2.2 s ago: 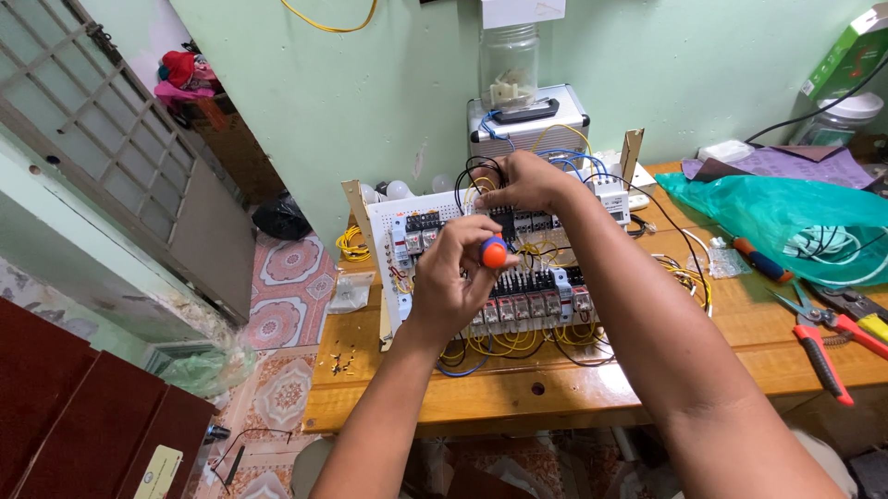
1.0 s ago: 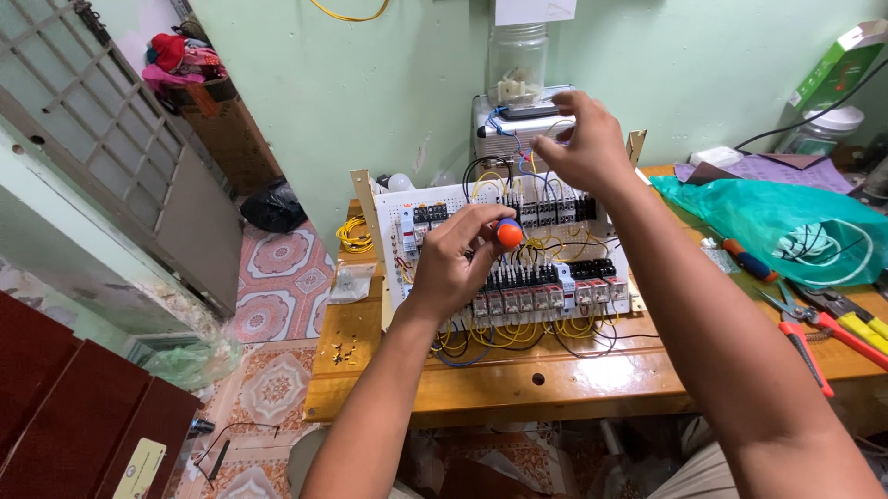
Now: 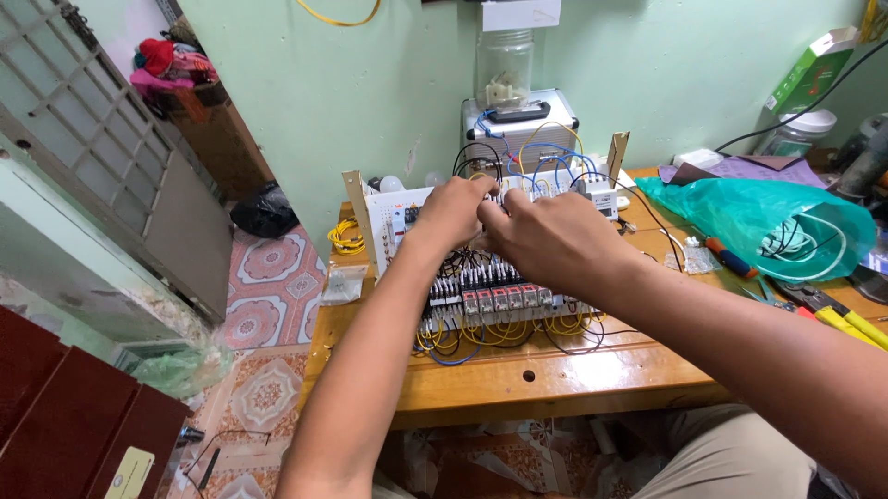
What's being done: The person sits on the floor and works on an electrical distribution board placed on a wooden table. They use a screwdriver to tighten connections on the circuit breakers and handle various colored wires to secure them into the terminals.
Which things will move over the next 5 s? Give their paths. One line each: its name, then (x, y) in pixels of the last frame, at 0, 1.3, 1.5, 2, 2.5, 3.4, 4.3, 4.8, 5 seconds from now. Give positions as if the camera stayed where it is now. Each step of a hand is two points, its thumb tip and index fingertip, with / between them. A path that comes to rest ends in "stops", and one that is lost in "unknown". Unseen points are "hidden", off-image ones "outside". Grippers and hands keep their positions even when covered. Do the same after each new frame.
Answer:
orange and blue screwdriver: hidden hidden (491, 211) (495, 226) (496, 225) (498, 223) (498, 210) (524, 209) (522, 211)
right hand: (496, 231)/(491, 211) (487, 221)/(497, 209) (493, 214)/(518, 202) (507, 229)/(519, 223) (489, 232)/(492, 213) (503, 233)/(517, 222) (494, 214)/(518, 205) (522, 207)/(538, 197) (520, 209)/(532, 199)

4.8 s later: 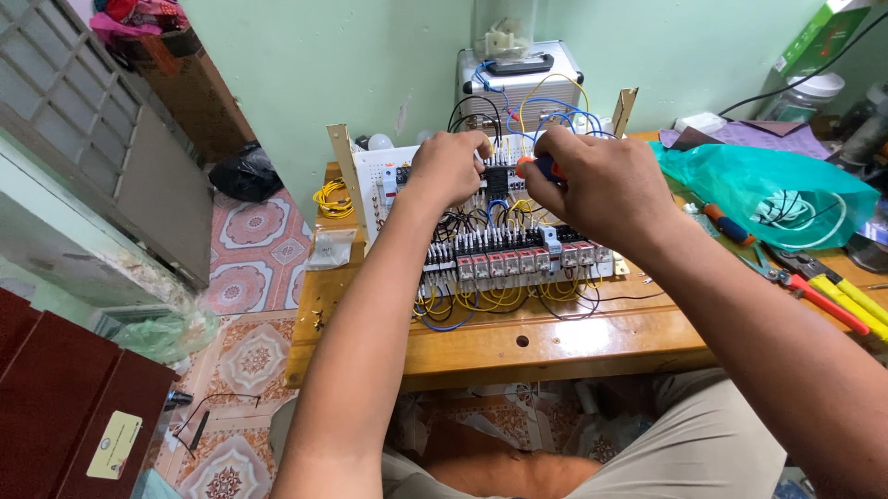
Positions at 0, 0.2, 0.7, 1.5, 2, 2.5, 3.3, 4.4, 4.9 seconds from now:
orange and blue screwdriver: (529, 166) (526, 168) (503, 168) hidden hidden hidden hidden (750, 413) (754, 410)
short yellow jumper wire: hidden hidden (483, 131) (480, 115) (512, 334) (521, 356) (552, 357) hidden hidden
left hand: (465, 166)/(485, 161) (464, 164)/(485, 160) (479, 151)/(486, 129) (477, 121)/(484, 104) (499, 349)/(521, 345) (513, 373)/(524, 367) (553, 373)/(556, 353) (683, 254)/(689, 259) (698, 254)/(694, 255)
right hand: (526, 163)/(544, 153) (524, 166)/(537, 155) (497, 180)/(483, 159) (525, 177)/(513, 170) (520, 189)/(512, 168) (515, 192)/(514, 176) (529, 188)/(523, 172) (770, 425)/(765, 418) (777, 426)/(768, 416)

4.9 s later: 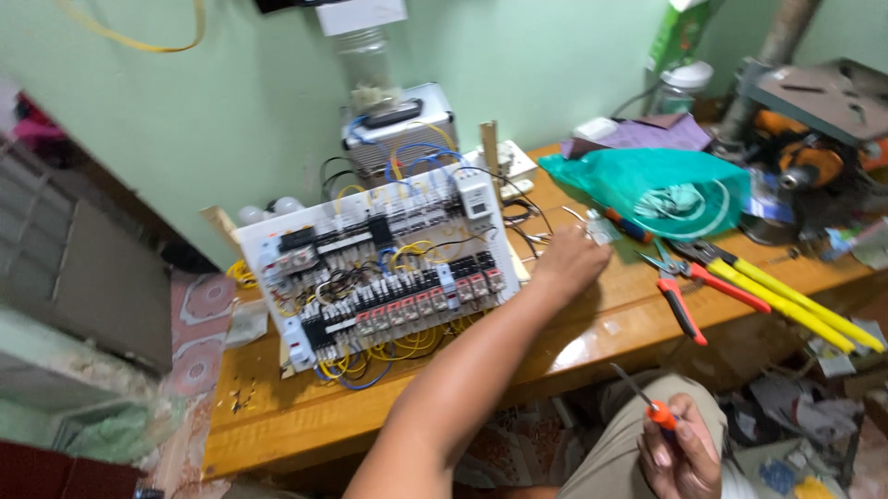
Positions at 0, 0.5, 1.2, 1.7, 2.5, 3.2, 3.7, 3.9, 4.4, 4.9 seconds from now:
orange and blue screwdriver: (659, 413) (648, 406) (556, 355) (378, 237) hidden hidden hidden hidden hidden (339, 232)
yellow jumper wire: (350, 189) (350, 189) hidden hidden hidden hidden hidden hidden (327, 197) (324, 292)
left hand: (596, 261)/(594, 262) (599, 257)/(607, 253) (334, 180)/(338, 178) (361, 197)/(356, 184) (355, 198)/(357, 182) (358, 198)/(355, 184) (355, 197)/(355, 186) (350, 197)/(353, 184) (332, 201)/(332, 190) (338, 268)/(338, 255)
right hand: (680, 427)/(673, 417) (670, 423)/(663, 410) (573, 375)/(581, 356) (383, 246)/(388, 234) (302, 235)/(324, 220) (329, 258)/(316, 232) (349, 248)/(325, 232) (334, 240)/(319, 226) (340, 243)/(335, 233) (339, 241)/(346, 219)

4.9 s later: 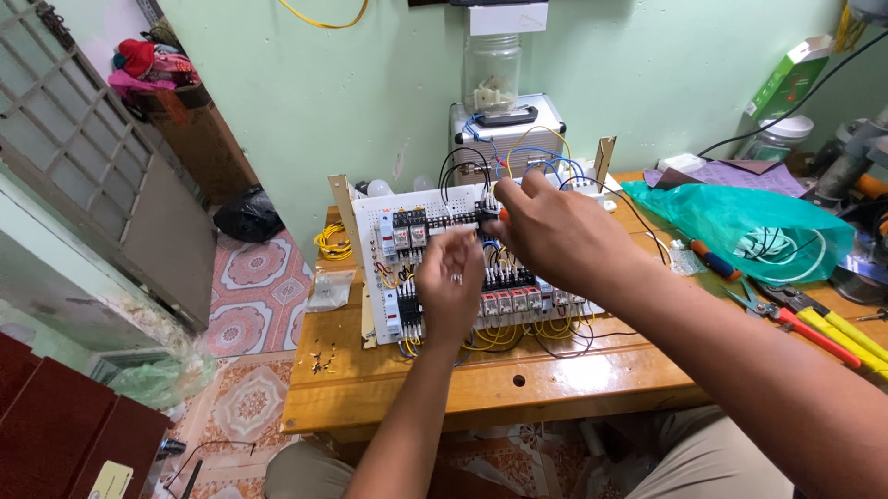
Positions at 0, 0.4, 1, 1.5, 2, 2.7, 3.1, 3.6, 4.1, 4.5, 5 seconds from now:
orange and blue screwdriver: (502, 215) hidden hidden hidden (666, 300) (746, 460) (752, 457) (704, 391) (552, 225) (539, 230) (525, 222)
yellow jumper wire: (458, 270) (510, 373) (512, 370) (509, 368) (517, 365) hidden hidden hidden hidden hidden hidden
left hand: (478, 249)/(478, 238) (516, 380)/(525, 375) (516, 384)/(526, 374) (515, 386)/(527, 377) (529, 379)/(536, 373) (725, 282)/(727, 287) (701, 295)/(704, 294) (501, 174)/(502, 172) (484, 179)/(481, 183) (482, 178)/(477, 186) (487, 183)/(480, 188)
right hand: (503, 223)/(509, 204) (508, 224)/(503, 208) (514, 231)/(510, 217) (514, 229)/(520, 227) (682, 291)/(686, 296) (785, 461)/(764, 458) (792, 462)/(774, 455) (733, 400)/(723, 390) (559, 231)/(567, 222) (542, 241)/(550, 230) (527, 227)/(534, 217)

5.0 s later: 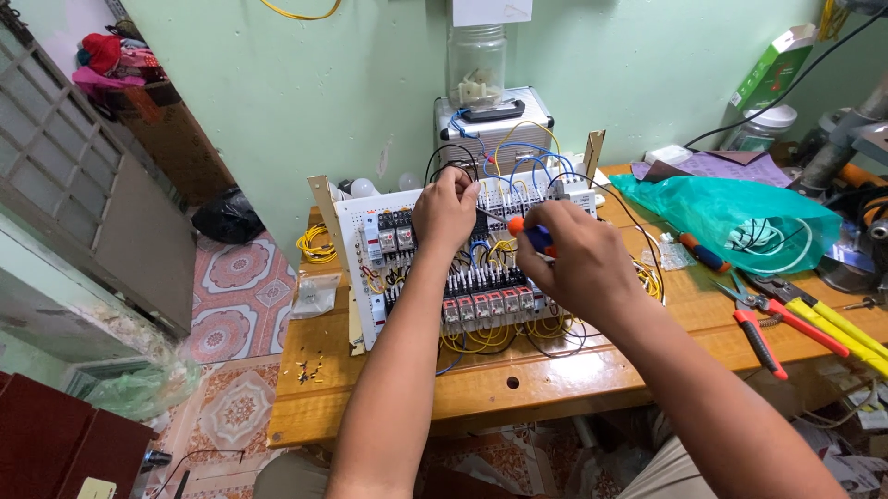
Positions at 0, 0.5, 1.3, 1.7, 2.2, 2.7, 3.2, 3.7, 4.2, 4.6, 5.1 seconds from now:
orange and blue screwdriver: (519, 227) (487, 213) hidden hidden hidden hidden hidden hidden (701, 365) (688, 429) (718, 430)
short black jumper wire: (455, 161) (453, 161) (454, 161) (453, 161) (452, 161) (452, 160) (453, 161) (454, 162) (504, 173) (766, 203) (718, 250)
left hand: (476, 184)/(469, 189) (471, 183)/(465, 191) (462, 173)/(457, 183) (462, 174)/(455, 181) (460, 174)/(454, 182) (462, 175)/(455, 182) (460, 175)/(454, 182) (462, 176)/(455, 182) (526, 191)/(524, 194) (754, 255)/(754, 264) (681, 279)/(686, 287)
right hand: (520, 233)/(528, 222) (472, 217)/(491, 196) (494, 237)/(469, 222) (484, 225)/(486, 214) (495, 221)/(490, 207) (498, 224)/(478, 205) (502, 226)/(495, 217) (498, 227)/(506, 222) (740, 366)/(714, 366) (729, 427)/(705, 420) (754, 423)/(730, 421)

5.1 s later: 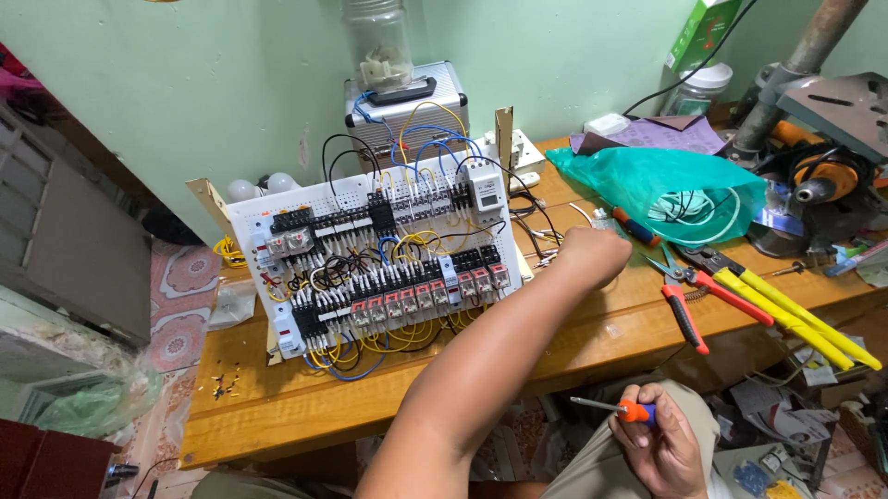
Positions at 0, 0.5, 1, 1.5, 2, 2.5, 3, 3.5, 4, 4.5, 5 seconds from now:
orange and blue screwdriver: (629, 410) (619, 409) (555, 342) (400, 232) (355, 219) hidden hidden hidden hidden (348, 216) (359, 216)
short black jumper wire: (620, 227) (587, 270) (587, 270) (587, 270) (587, 270) hidden hidden hidden hidden hidden hidden
left hand: (602, 256)/(610, 263) (534, 183)/(535, 162) (371, 164)/(372, 166) (374, 175)/(372, 174) (378, 182)/(372, 186) (371, 189)/(372, 188) (366, 166)/(361, 178) stops
right hand: (662, 401)/(640, 400) (653, 405)/(630, 398) (582, 351)/(581, 340) (406, 238)/(407, 237) (364, 222)/(351, 212) (346, 217)/(311, 205) (359, 212)/(354, 206) (352, 217)/(350, 214) (362, 224)/(365, 208) (350, 219)/(353, 202) (380, 221)/(386, 213)

